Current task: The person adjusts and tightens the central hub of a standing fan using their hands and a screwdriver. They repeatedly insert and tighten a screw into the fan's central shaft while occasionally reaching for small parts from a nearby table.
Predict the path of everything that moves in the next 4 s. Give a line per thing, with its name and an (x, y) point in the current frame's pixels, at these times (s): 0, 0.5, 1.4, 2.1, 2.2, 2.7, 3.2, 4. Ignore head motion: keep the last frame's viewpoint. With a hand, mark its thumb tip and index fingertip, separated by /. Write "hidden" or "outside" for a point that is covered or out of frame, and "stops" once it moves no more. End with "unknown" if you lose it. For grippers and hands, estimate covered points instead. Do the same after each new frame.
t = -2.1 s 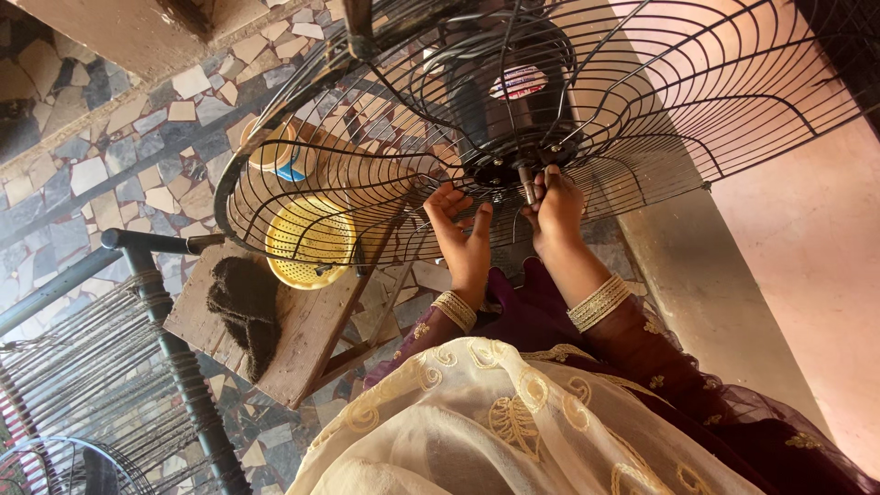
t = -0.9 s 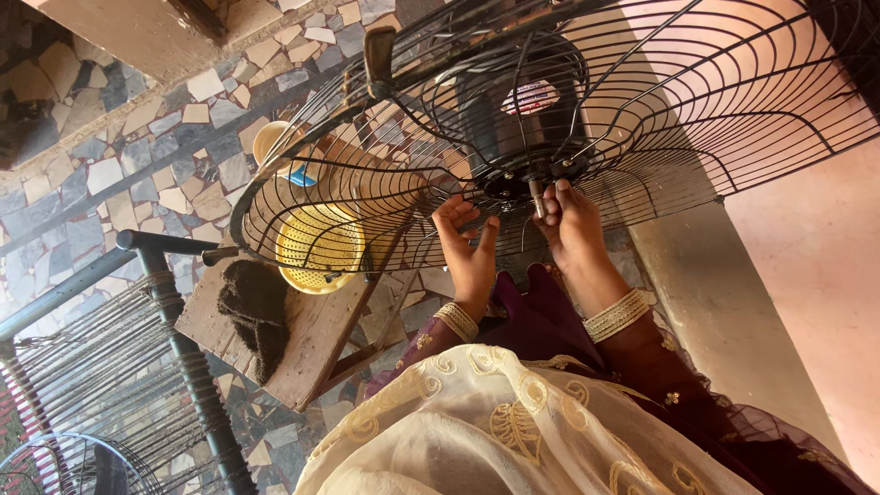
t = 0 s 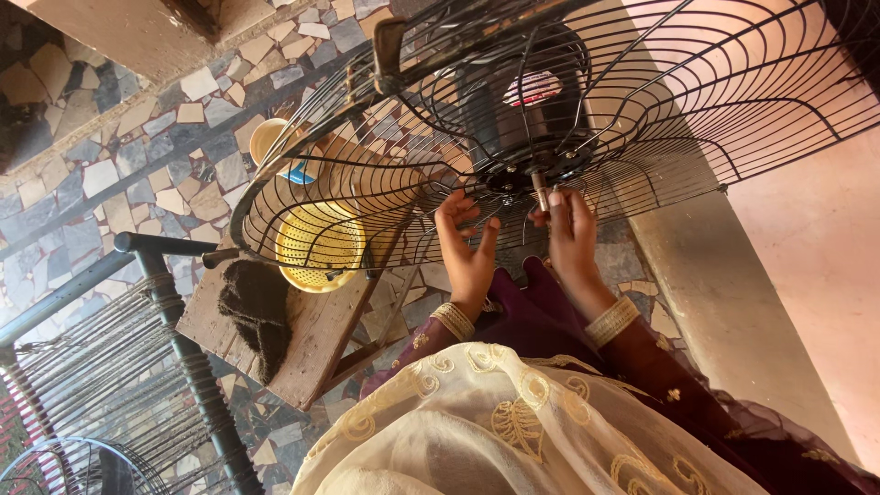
small metal screw: hidden (536, 251) (533, 243) (544, 229) (537, 221) (497, 195) stops
left hand: (495, 221)/(463, 195) (531, 258)/(535, 240) (531, 250)/(527, 231) (533, 233)/(540, 226) (528, 225)/(533, 217) (494, 199)/(487, 193) (493, 196)/(486, 191) (503, 201)/(492, 196)
right hand: (555, 195)/(542, 201) (541, 259)/(529, 258) (541, 255)/(536, 242) (553, 232)/(550, 222) (548, 225)/(544, 214) (516, 216)/(511, 207) (524, 216)/(517, 208) (519, 196)/(511, 203)

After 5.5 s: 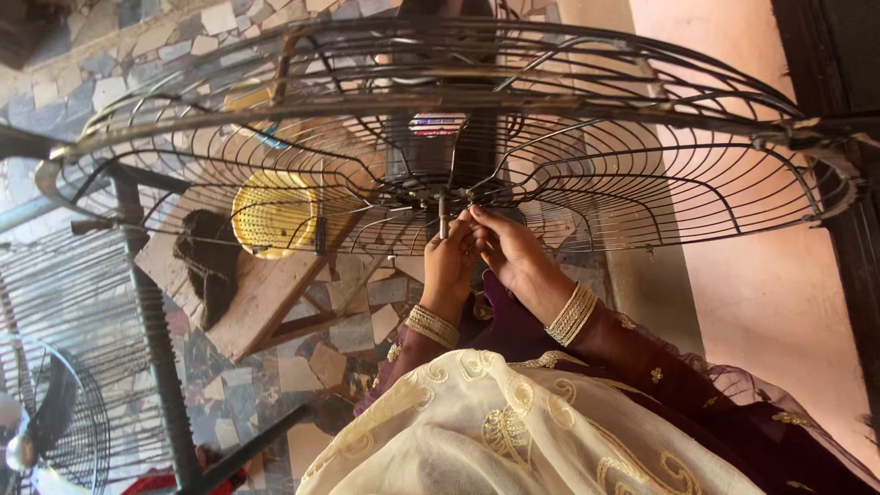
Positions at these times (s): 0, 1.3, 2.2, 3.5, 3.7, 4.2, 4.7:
small metal screw: (469, 206) (462, 221) (473, 222) (476, 244) (475, 247) (487, 243) (478, 249)
left hand: (460, 216)/(466, 220) (456, 223)/(455, 222) (473, 223)/(466, 216) (475, 259)/(468, 241) (477, 259)/(472, 246) (480, 254)/(479, 242) (467, 252)/(478, 252)
right hand: (478, 210)/(474, 219) (487, 225)/(481, 228) (488, 231)/(482, 225) (481, 248)/(483, 242) (482, 253)/(483, 245) (495, 244)/(494, 240) (485, 252)/(483, 246)

